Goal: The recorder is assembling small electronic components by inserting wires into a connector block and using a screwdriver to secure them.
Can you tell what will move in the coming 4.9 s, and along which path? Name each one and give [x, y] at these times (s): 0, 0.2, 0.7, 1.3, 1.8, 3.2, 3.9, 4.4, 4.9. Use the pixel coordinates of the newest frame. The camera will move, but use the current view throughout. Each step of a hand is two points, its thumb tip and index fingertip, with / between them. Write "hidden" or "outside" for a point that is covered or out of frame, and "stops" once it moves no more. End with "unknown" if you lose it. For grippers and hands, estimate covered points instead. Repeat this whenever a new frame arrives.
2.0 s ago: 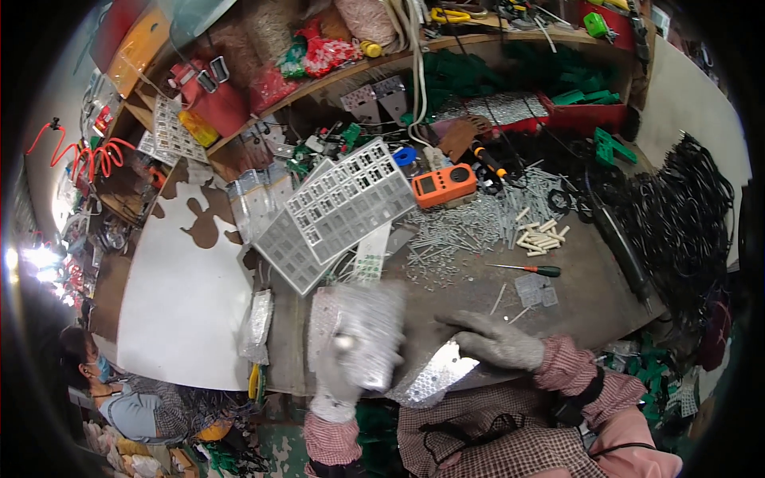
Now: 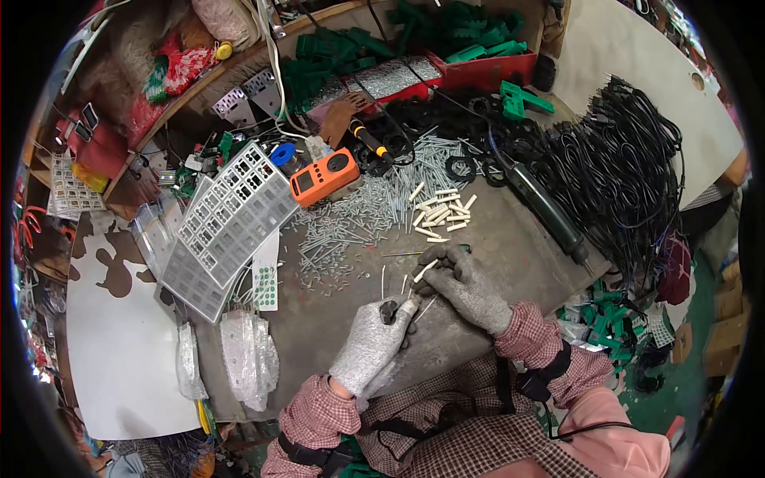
bubble-wrapped metal plate with wires: [382, 373] [381, 372] [379, 350] [372, 365] [372, 372] [375, 372] [373, 363] [377, 365] [369, 368]
short white insulating sleeve: [424, 271] [418, 277] [398, 322] [391, 335] hidden hidden hidden hidden hidden
short white insulating sleeve: hidden hidden hidden hidden hidden [395, 291] [383, 325] [387, 332] [381, 333]
left hand: [415, 304]/[418, 312] [415, 301]/[418, 309] [399, 333]/[386, 319] [396, 367]/[363, 333] [400, 304]/[380, 285] [398, 310]/[381, 289] [399, 372]/[356, 328] [395, 378]/[355, 332] [376, 396]/[351, 356]
right hand: [428, 275]/[422, 264] [421, 281]/[415, 265] [410, 317]/[403, 310] [398, 331]/[392, 330] [433, 234]/[435, 224] [404, 281]/[394, 274] [401, 311]/[398, 306] [398, 325]/[394, 312] [391, 350]/[388, 332]

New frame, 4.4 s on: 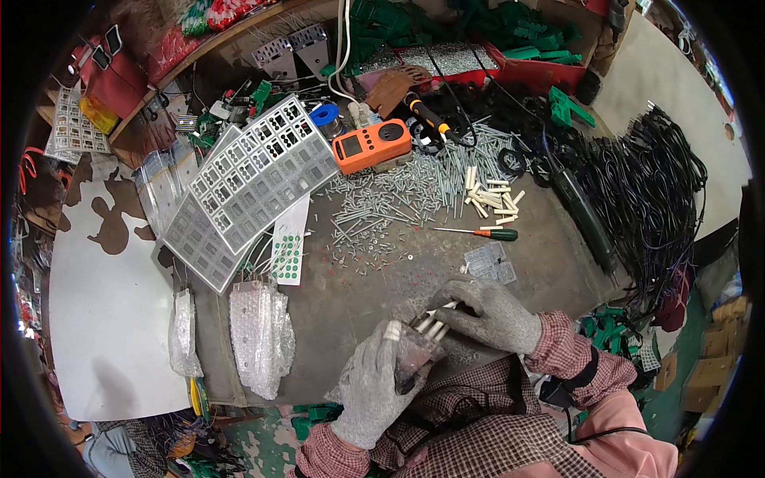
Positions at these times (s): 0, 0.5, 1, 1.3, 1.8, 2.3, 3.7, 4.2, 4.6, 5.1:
bubble-wrapped metal plate with wires: [409, 358] [407, 362] [411, 365] [396, 346] [337, 289] [322, 302] stops
bubble-wrapped metal plate with wires: hidden hidden hidden hidden [266, 326] [245, 310] [412, 369] [368, 353] [364, 365] [365, 361]
left hand: [425, 374]/[391, 322] [405, 392]/[398, 349] [400, 392]/[403, 354] [410, 356]/[377, 310] [357, 279]/[316, 253] [268, 307]/[215, 288] [457, 300]/[452, 300] [455, 297]/[449, 288] [443, 322]/[429, 319] [454, 323]/[433, 293]
right hand: [441, 318]/[436, 304] [451, 346]/[449, 326] [454, 348]/[454, 328] [436, 308]/[436, 289] [397, 167]/[396, 162] [393, 244]/[393, 233] [479, 273]/[467, 267] [474, 288]/[464, 280] [456, 311]/[453, 308] [465, 305]/[460, 305]

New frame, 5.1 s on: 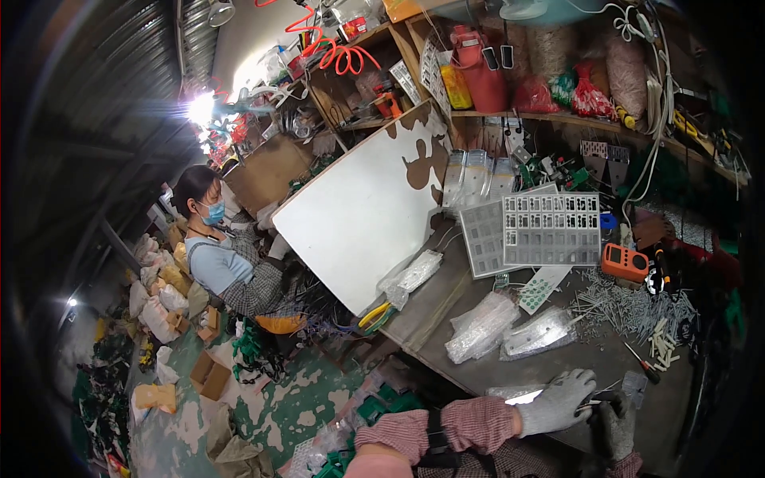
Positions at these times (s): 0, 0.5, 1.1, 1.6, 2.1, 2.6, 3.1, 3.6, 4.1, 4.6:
bubble-wrapped metal plate with wires: [516, 396] [548, 403] [559, 407] [552, 415] [559, 416] [554, 416] [564, 405] [545, 403] [545, 403] hidden
bubble-wrapped metal plate with wires: [482, 326] [482, 326] [482, 326] [482, 326] [482, 326] [482, 326] [482, 326] [495, 314] [500, 302] [547, 403]
short white insulating sleeve: hidden hidden hidden [644, 361] [628, 368] [582, 391] [575, 393] hidden hidden hidden
left hand: [585, 414]/[591, 386] [555, 427]/[565, 380] [571, 415]/[583, 376] [605, 383]/[607, 374] [608, 383]/[605, 376] [575, 401]/[576, 385] [553, 429]/[568, 375] [507, 322]/[491, 281] [506, 318]/[498, 273] [547, 419]/[569, 375]
right hand: [603, 405]/[599, 404] [584, 412]/[584, 404] [656, 366]/[660, 359] [643, 364]/[649, 353] [627, 373]/[632, 362] [592, 394]/[588, 386] [583, 390]/[577, 389] [643, 370]/[650, 354] [589, 380]/[576, 376] [616, 366]/[612, 358]

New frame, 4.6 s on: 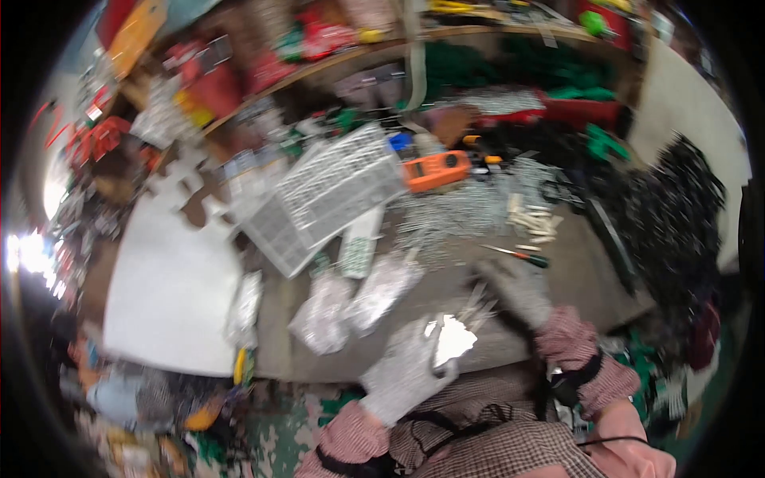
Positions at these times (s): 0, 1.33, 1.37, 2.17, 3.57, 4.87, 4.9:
bubble-wrapped metal plate with wires: [440, 349] [439, 356] [438, 354] [418, 352] [433, 359] [443, 358] [443, 358]
yellow and green long-nose pliers: [243, 364] [534, 307] [535, 310] [510, 348] [528, 344] [591, 257] [591, 257]
left hand: [453, 361]/[441, 311] [458, 367]/[429, 311] [453, 366]/[425, 315] [441, 368]/[404, 308] [447, 379]/[421, 314] [447, 372]/[436, 315] [447, 372]/[437, 316]
right hand: [488, 273]/[480, 267] [532, 352]/[542, 303] [538, 350]/[547, 306] [523, 380]/[510, 346] [529, 373]/[525, 346] [492, 341]/[489, 326] [492, 339]/[489, 325]

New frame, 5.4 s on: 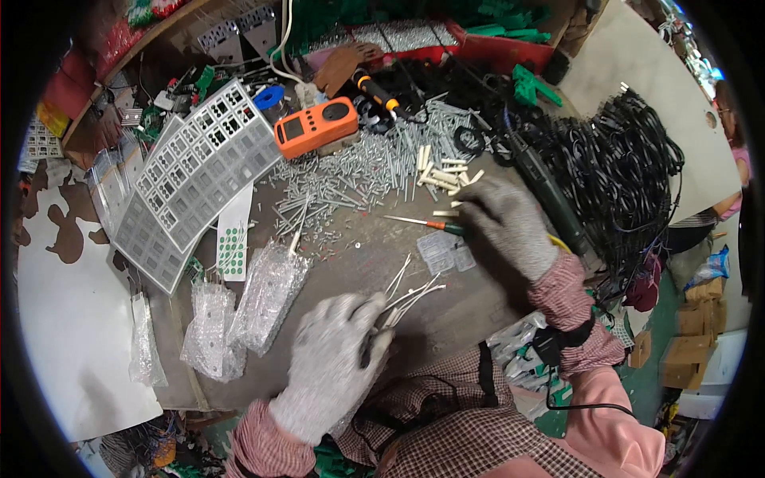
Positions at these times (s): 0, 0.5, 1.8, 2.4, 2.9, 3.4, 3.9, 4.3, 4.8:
bubble-wrapped metal plate with wires: [365, 364] [350, 384] [350, 390] [356, 384] [356, 359] [331, 359] [359, 381] [359, 388] [360, 389]
short white insulating sleeve: hidden hidden [393, 279] [379, 306] [365, 317] hidden hidden hidden hidden
short white insulating sleeve: hidden hidden hidden hidden hidden hidden [438, 245] [428, 260] [417, 272]
left hand: [387, 339]/[374, 298] [391, 281]/[391, 280] [392, 306]/[385, 282] [375, 319]/[359, 307] [385, 369]/[337, 306] [415, 324]/[413, 294] [413, 281]/[404, 286] [415, 285]/[405, 287] [414, 300]/[401, 282]
right hand: [468, 210]/[466, 200] [435, 210]/[431, 201] [406, 274]/[393, 267] [394, 308]/[383, 291] [376, 311]/[369, 305] [442, 187]/[444, 176] [448, 244]/[443, 214] [435, 262]/[430, 233] [425, 265]/[417, 246]

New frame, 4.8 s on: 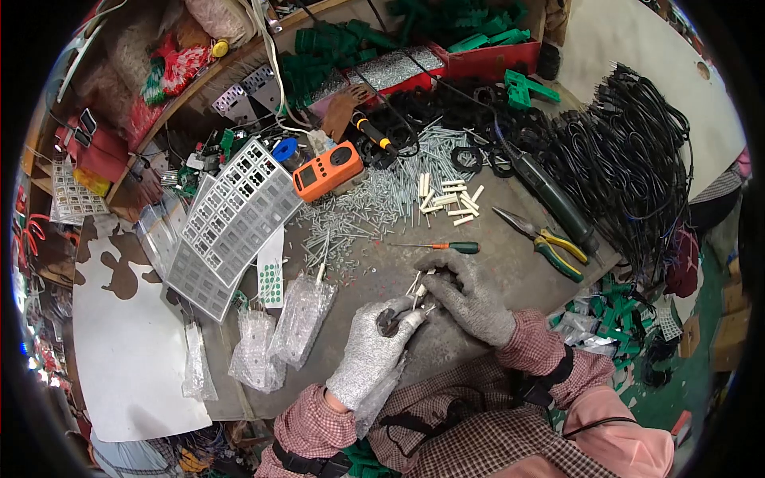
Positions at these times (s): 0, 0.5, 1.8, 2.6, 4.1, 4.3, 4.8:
bubble-wrapped metal plate with wires: [378, 394] [387, 359] [378, 381] [376, 380] [380, 372] [374, 374] [300, 309]
short white insulating sleeve: [422, 289] [406, 331] [382, 330] [385, 332] [390, 329] [377, 330] hidden
left hand: [423, 314]/[414, 300] [410, 346]/[395, 302] [391, 385]/[345, 337] [386, 392]/[345, 341] [379, 392]/[348, 343] [380, 389]/[338, 340] [315, 307]/[274, 281]
right hand: [427, 282]/[421, 267] [425, 312]/[415, 301] [425, 326]/[410, 313] [429, 330]/[419, 317] [423, 351]/[418, 331] [440, 319]/[441, 303] [366, 270]/[366, 256]

